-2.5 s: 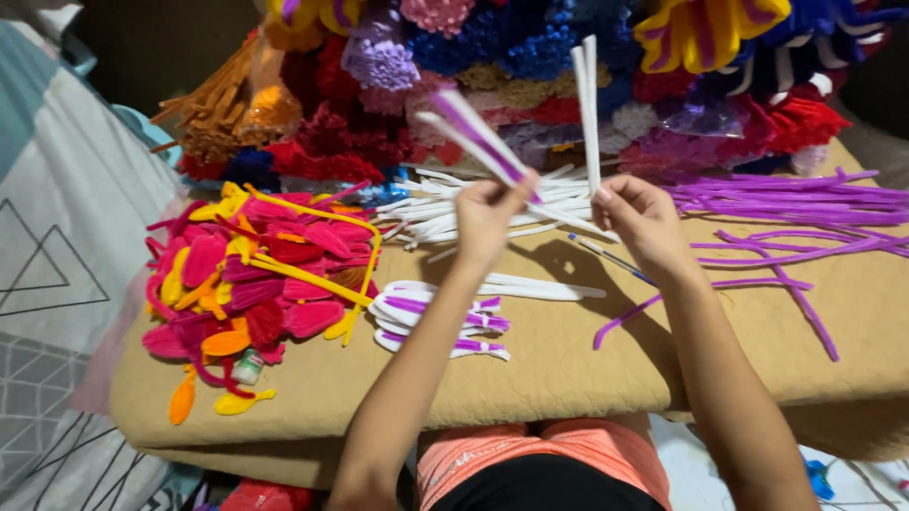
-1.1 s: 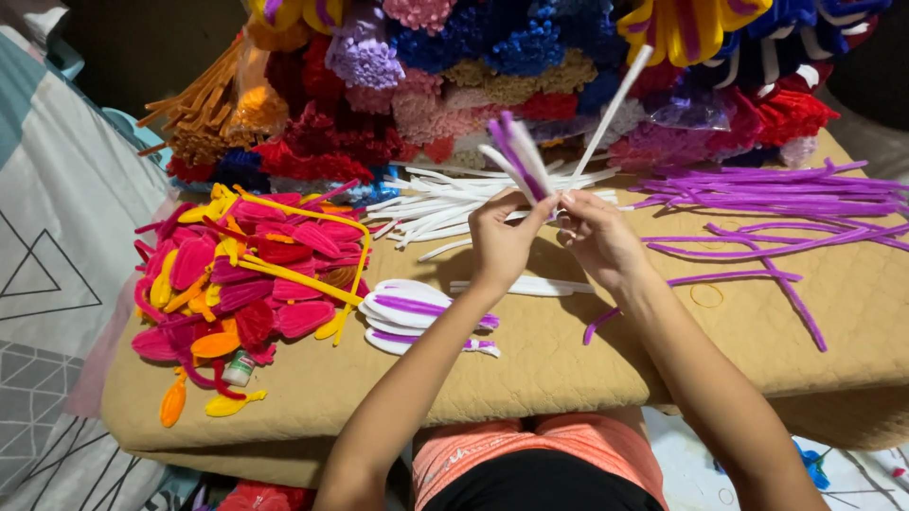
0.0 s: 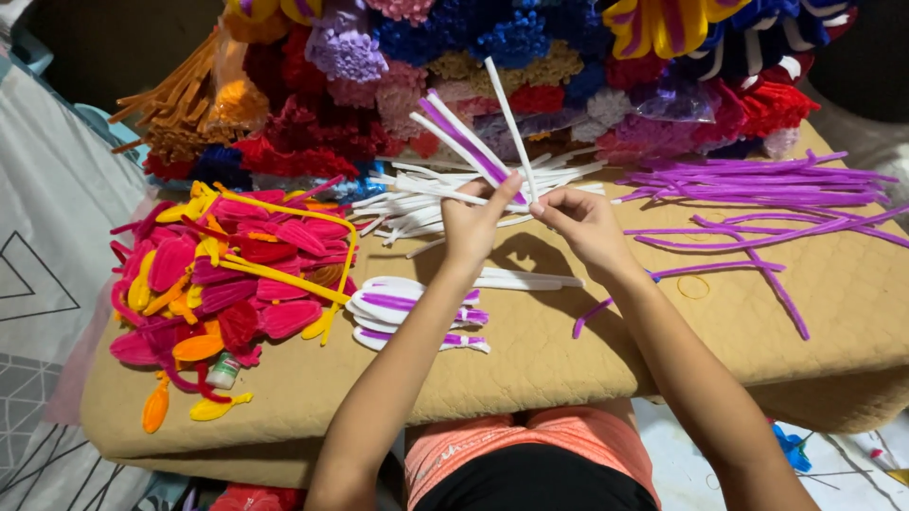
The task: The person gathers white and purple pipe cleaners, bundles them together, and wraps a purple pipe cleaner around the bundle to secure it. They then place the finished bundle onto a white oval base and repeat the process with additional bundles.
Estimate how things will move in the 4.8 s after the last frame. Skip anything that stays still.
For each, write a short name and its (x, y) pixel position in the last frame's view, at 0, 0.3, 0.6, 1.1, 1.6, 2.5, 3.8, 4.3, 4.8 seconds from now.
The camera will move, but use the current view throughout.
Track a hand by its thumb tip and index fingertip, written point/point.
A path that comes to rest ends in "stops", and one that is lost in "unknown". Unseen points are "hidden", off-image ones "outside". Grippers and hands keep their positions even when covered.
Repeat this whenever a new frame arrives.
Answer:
white and purple pipe cleaner bundle: (474, 153) (478, 155) (477, 157) (513, 144) (510, 144) (487, 147) (364, 136) (410, 137) (461, 161)
folded white pipe cleaner: (511, 128) (517, 124) (514, 124) (553, 119) (549, 130) hidden hidden hidden hidden
folded white pipe cleaner: (531, 277) (531, 277) (531, 277) (531, 277) (531, 277) (538, 124) (524, 120) (537, 108) (499, 118)
left hand: (521, 177)/(509, 179) (524, 182)/(516, 188) (524, 185)/(518, 188) (546, 205)/(538, 205) (535, 201)/(528, 201) (542, 196)/(532, 202) (423, 135)/(427, 155) (460, 166)/(457, 174) (520, 184)/(510, 193)
right hand: (533, 208)/(536, 208) (528, 209)/(530, 205) (520, 211)/(525, 206) (532, 211)/(534, 209) (549, 260)/(556, 256) (546, 204)/(546, 209) (551, 190)/(553, 187) (556, 187)/(557, 187) (526, 199)/(527, 197)

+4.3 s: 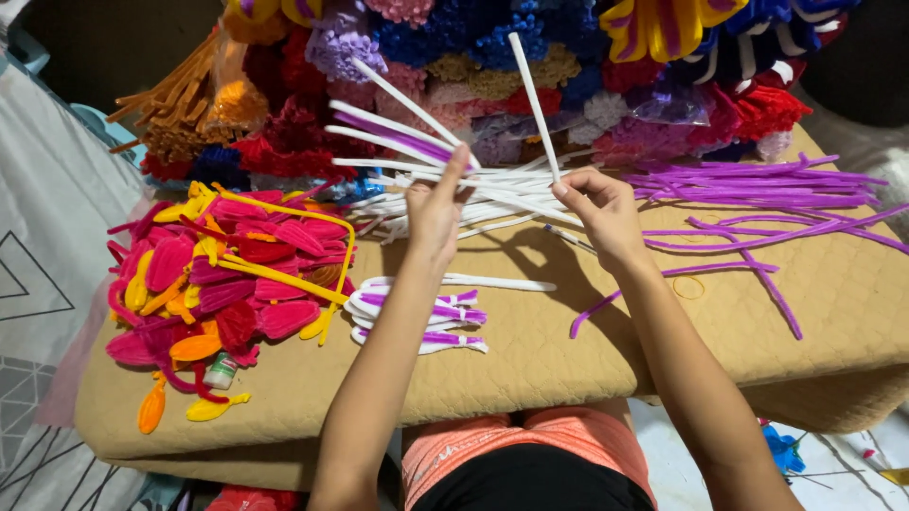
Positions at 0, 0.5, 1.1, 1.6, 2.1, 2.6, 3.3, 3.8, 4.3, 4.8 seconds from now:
white and purple pipe cleaner bundle: (409, 139) (460, 162) (476, 167) (549, 263) (534, 297) (529, 303) (478, 234) (510, 221) (489, 212) (513, 260)
folded white pipe cleaner: (535, 111) (497, 120) (491, 121) hidden hidden hidden hidden hidden hidden hidden
folded white pipe cleaner: (497, 281) (497, 281) (497, 281) hidden hidden hidden hidden (561, 127) (533, 200) (549, 252)
left hand: (458, 168)/(455, 175) (518, 186)/(507, 195) (525, 191)/(519, 188) (566, 238)/(549, 208) (580, 279)/(563, 303) (574, 296)/(560, 318) (497, 196)/(529, 191) (538, 194)/(542, 213) (503, 172)/(523, 166) (552, 236)/(567, 242)
right hand: (554, 188)/(555, 188) (524, 201)/(524, 199) (535, 194)/(535, 198) (601, 220)/(598, 222) (574, 261)/(581, 252) (574, 259)/(580, 247) (525, 299)/(527, 290) (545, 181)/(545, 176) (544, 201)/(544, 193) (551, 180)/(549, 187)

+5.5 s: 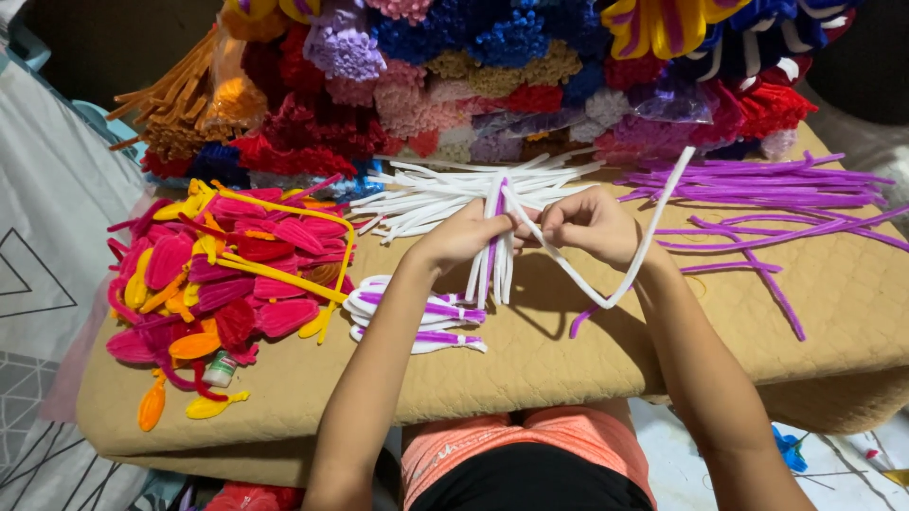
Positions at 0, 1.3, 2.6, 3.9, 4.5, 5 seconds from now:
white and purple pipe cleaner bundle: (493, 244) (519, 277) (463, 298) (475, 316) (497, 305) (485, 327)
folded white pipe cleaner: (605, 301) (565, 319) hidden hidden hidden hidden
left hand: (524, 218)/(531, 224) (565, 236)/(570, 254) (525, 270)/(517, 281) (515, 286)/(514, 281) (520, 270)/(527, 270) (514, 298)/(518, 302)
right hand: (539, 237)/(539, 238) (547, 231)/(547, 228) (535, 258)/(518, 243) (529, 271)/(527, 253) (573, 234)/(574, 236) (559, 300)/(543, 297)

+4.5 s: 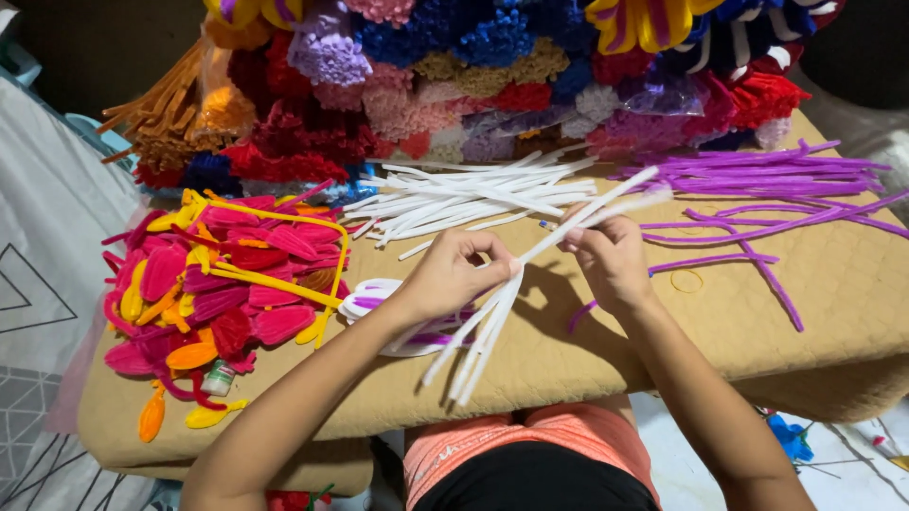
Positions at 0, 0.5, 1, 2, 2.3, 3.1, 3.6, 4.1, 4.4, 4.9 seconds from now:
white and purple pipe cleaner bundle: (490, 305) (477, 328) (479, 327) (506, 293) (518, 234) (491, 184) (499, 188) (514, 213) (534, 182) (474, 176)
left hand: (512, 269)/(519, 269) (506, 298)/(510, 302) (518, 304)/(514, 305) (545, 262)/(537, 258) (543, 233)/(531, 232) (481, 144)/(477, 118) (508, 161)/(503, 128) (538, 185)/(543, 175) (543, 206)/(545, 218) (469, 135)/(492, 119)
right hand: (565, 231)/(566, 233) (549, 299)/(533, 296) (534, 297)/(530, 293) (551, 250)/(547, 245) (553, 212)/(562, 216) (501, 208)/(500, 212) (518, 212)/(519, 223) (520, 199)/(506, 192) (536, 151)/(540, 153) (529, 199)/(530, 189)

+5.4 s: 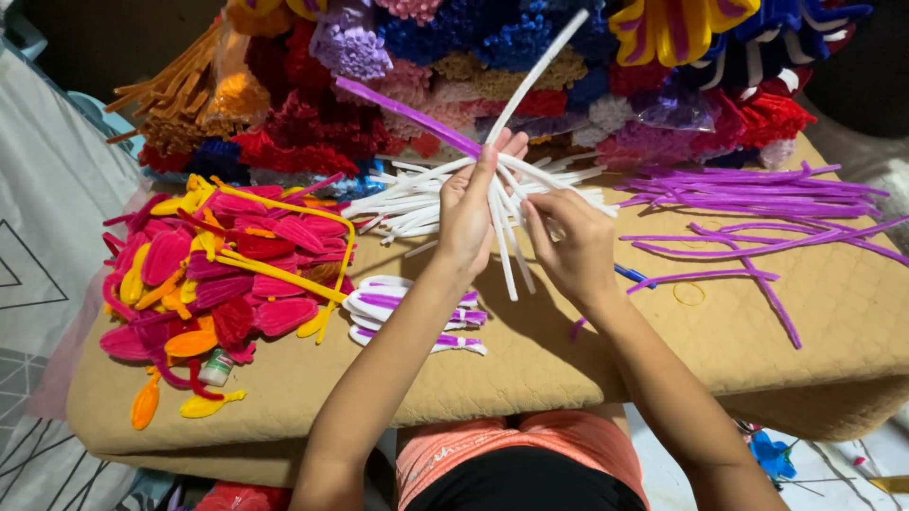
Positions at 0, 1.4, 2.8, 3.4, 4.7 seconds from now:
white and purple pipe cleaner bundle: (497, 177) (495, 180) (557, 219) (579, 194) (565, 231)
left hand: (492, 145)/(510, 128) (487, 143)/(509, 127) (560, 242)/(561, 264) (535, 276)/(536, 268) (586, 263)/(587, 292)
right hand: (528, 204)/(526, 201) (554, 246)/(555, 238) (556, 222)/(570, 220) (578, 194)/(586, 199) (574, 207)/(579, 207)

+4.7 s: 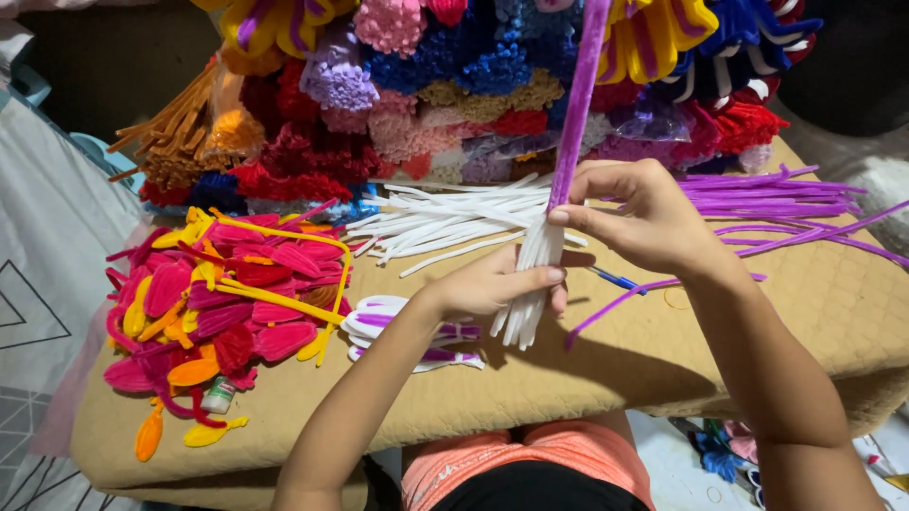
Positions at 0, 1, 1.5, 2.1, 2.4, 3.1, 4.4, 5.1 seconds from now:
white and purple pipe cleaner bundle: (545, 241) (545, 283) (550, 299) (541, 244) (532, 233) (447, 208) (448, 204) (447, 222)
left hand: (567, 271)/(570, 299) (565, 306)/(588, 319) (573, 319)/(600, 334) (571, 302)/(596, 312) (551, 286)/(556, 291) (502, 219)/(523, 185) (499, 219)/(508, 174) (508, 224)/(529, 195)
right hand: (552, 219)/(557, 218) (574, 268)/(544, 249) (567, 285)/(552, 286) (541, 231)/(546, 230) (527, 204)/(534, 199) (531, 232)/(524, 218) (524, 248)/(526, 189) (537, 208)/(543, 190)

